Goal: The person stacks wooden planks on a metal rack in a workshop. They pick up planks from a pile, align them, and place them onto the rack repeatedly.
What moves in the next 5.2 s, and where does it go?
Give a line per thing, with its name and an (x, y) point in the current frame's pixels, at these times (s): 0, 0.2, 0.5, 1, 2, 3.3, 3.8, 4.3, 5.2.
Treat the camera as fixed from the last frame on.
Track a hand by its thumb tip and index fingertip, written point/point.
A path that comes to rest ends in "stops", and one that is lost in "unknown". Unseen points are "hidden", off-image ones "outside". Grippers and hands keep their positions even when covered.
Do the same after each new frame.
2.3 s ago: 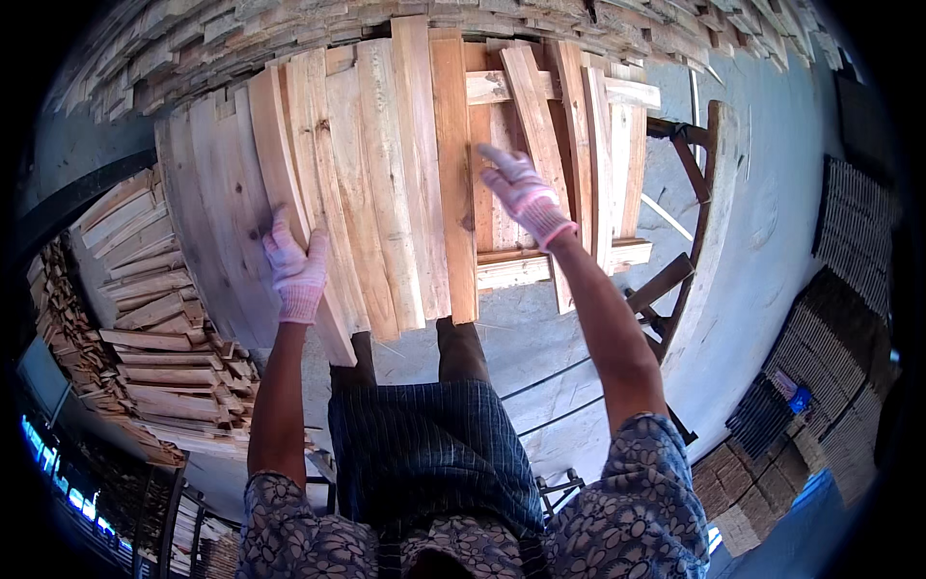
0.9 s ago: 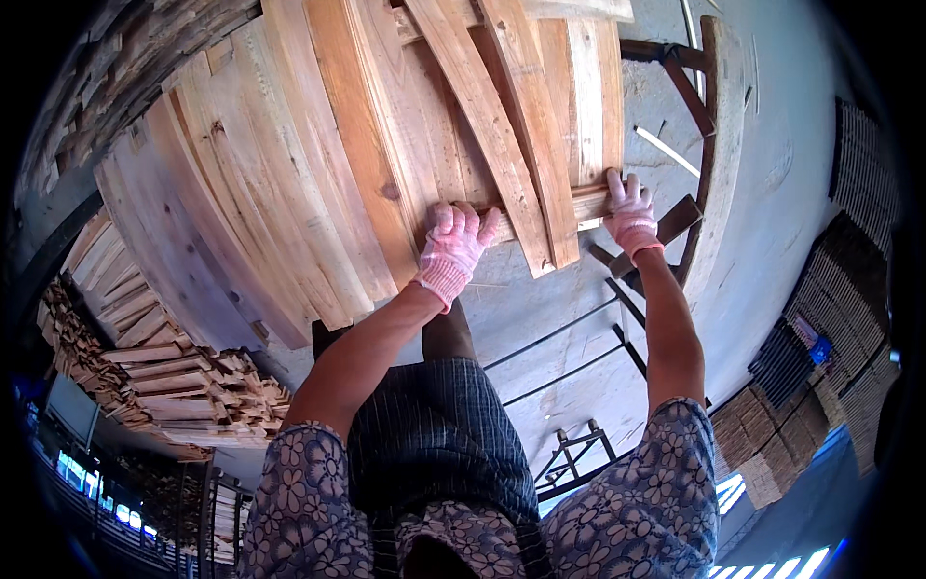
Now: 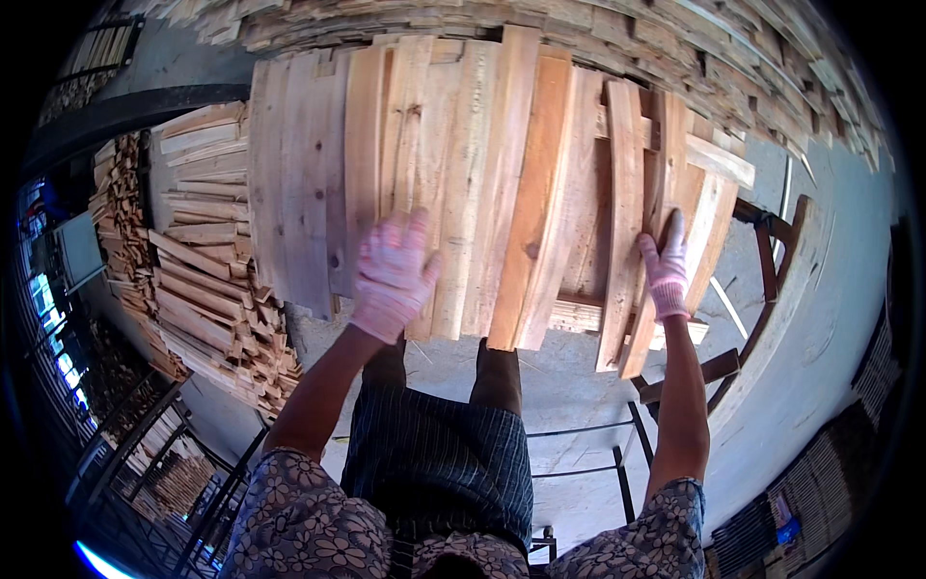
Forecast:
tan wooden plank with dark knot: (363, 181) (349, 197) (346, 192) (317, 366) (331, 319) (317, 258) (303, 262) stops
pinkish wooden plank: (625, 217) (614, 212) (604, 219) (330, 109) (383, 74) (375, 60) stops
light brown wooden plank: (661, 224) (629, 225) (613, 224) (307, 113) (363, 80) (341, 61) stops
bundle of pale wooden planks: hidden hidden hidden hidden hidden (217, 311) (217, 311) (220, 340) (263, 330)
whitish wooden planks: hidden hidden hidden hidden hidden hidden (209, 365) (208, 367) (254, 360)
long white wooden plank: hidden hidden hidden hidden hidden hidden (211, 347) (211, 347) (244, 344)
left hand: (433, 259)/(416, 213) (394, 213)/(336, 185) (392, 189)/(342, 175) (346, 367)/(358, 363) (358, 310)/(373, 304) (276, 253)/(283, 249) (214, 368)/(229, 382) (211, 369)/(234, 373) (274, 365)/(285, 351)
right hand: (644, 238)/(679, 211) (605, 242)/(646, 208) (607, 245)/(641, 207) (399, 130)/(364, 81) (368, 75)/(340, 51) (421, 284)/(395, 259) (254, 348)/(252, 322) (237, 357)/(253, 342) (281, 331)/(289, 326)

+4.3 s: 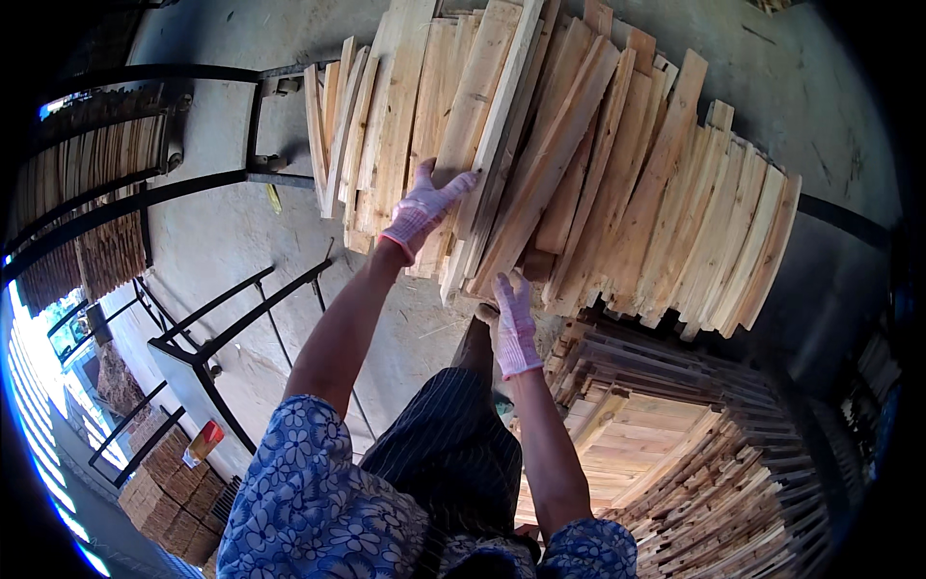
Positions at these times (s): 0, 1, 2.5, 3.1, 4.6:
bundle of pale wooden planks: (506, 152) (509, 239) (574, 468) (544, 505) (566, 473)
whitish wooden planks: (466, 130) (472, 236) (605, 445) (596, 430) (598, 451)
long white wooden plank: (495, 138) (503, 231) (607, 481) stops
narrow pale wooden plank: hidden hidden (672, 440) (672, 433) (654, 432)
left hand: (475, 174)/(441, 167) (474, 296)/(484, 291) (583, 451)/(614, 424) (579, 442)/(606, 425) (573, 470)/(588, 446)
right hand: (505, 272)/(510, 267) (522, 325)/(518, 313) (524, 513)/(526, 510) (535, 506)/(545, 517) (561, 480)/(568, 494)

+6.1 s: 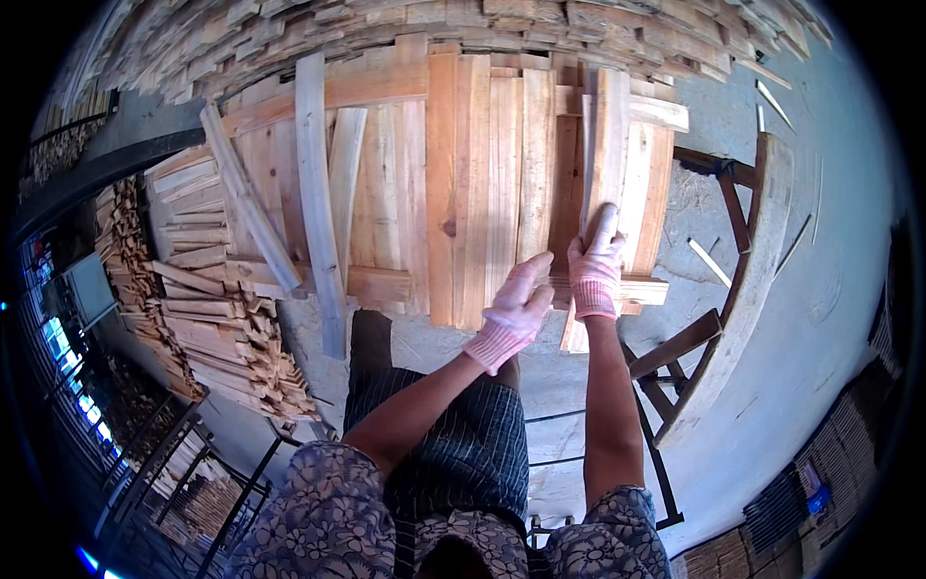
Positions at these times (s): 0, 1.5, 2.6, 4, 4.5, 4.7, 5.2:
whitish wooden planks: (602, 203) (565, 173) hidden hidden hidden hidden hidden
long white wooden plank: (317, 203) (584, 246) hidden hidden hidden hidden hidden
narrow pale wooden plank: (246, 200) (246, 200) (282, 211) hidden (277, 216) stops
bundle of reddish wooden planks: hidden hidden (176, 332) (183, 350) (217, 363) (205, 350) (335, 229)
left hand: (537, 285)/(536, 254) (558, 323)/(548, 261) (313, 275)/(300, 251) (204, 346)/(226, 355) (257, 368)/(277, 361) (246, 372)/(262, 358) (350, 246)/(329, 226)
right hand: (575, 240)/(612, 207) (571, 235)/(612, 200) (285, 282)/(279, 253) (204, 332)/(224, 324) (236, 370)/(244, 340) (260, 377)/(260, 331) (387, 256)/(433, 222)

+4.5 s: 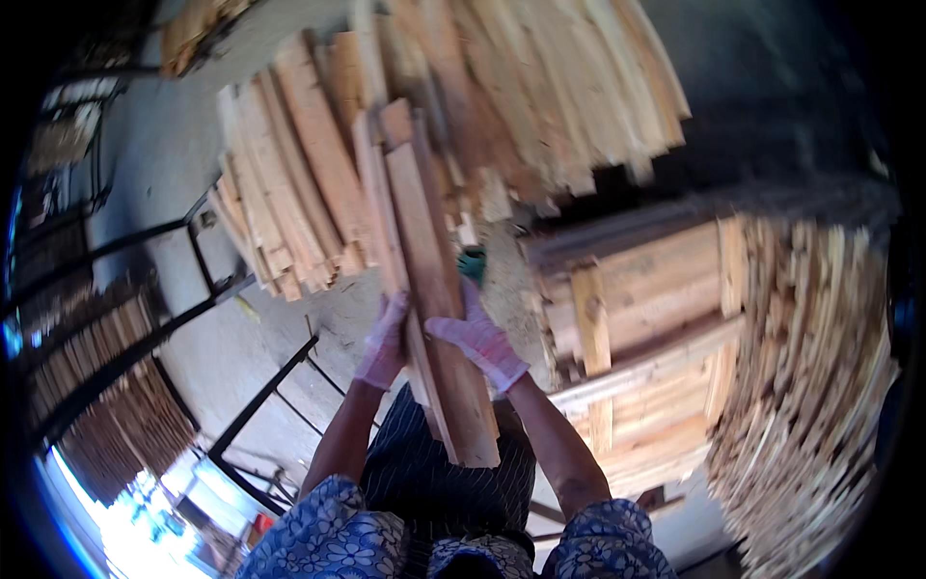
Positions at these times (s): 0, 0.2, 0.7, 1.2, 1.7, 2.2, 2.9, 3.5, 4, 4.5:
bundle of reddish wooden planks: (427, 282) (518, 334) (655, 424) (656, 460) (638, 470) (657, 482) (656, 460) (645, 454) stops
tan wooden slat: hidden hidden hidden hidden (629, 469) (629, 493) (629, 509) (630, 490) (650, 490) (642, 493)
orange-brown wooden plank: hidden hidden (674, 383) (657, 388) (655, 408) (655, 408) (655, 408) (655, 408) (655, 408) (635, 382)
cream wooden plank: hidden hidden hidden (681, 428) (681, 428) (681, 428) (681, 428) (681, 428) (681, 428) (662, 414)
left hand: (404, 297)/(400, 288) (464, 361)/(447, 322) (635, 421)/(636, 381) (617, 418)/(627, 384) (630, 462)/(638, 421) (629, 480)/(645, 450) (608, 464)/(630, 446) (608, 457)/(628, 444) (608, 466)/(629, 451) (621, 391)/(613, 335)
right hand: (435, 323)/(452, 274) (484, 397)/(520, 343) (623, 433)/(636, 434) (621, 435)/(641, 435) (632, 459)/(637, 442) (616, 487)/(627, 480) (616, 503)/(631, 502) (631, 476)/(642, 475) (637, 477)/(651, 477) (652, 399)/(655, 393)

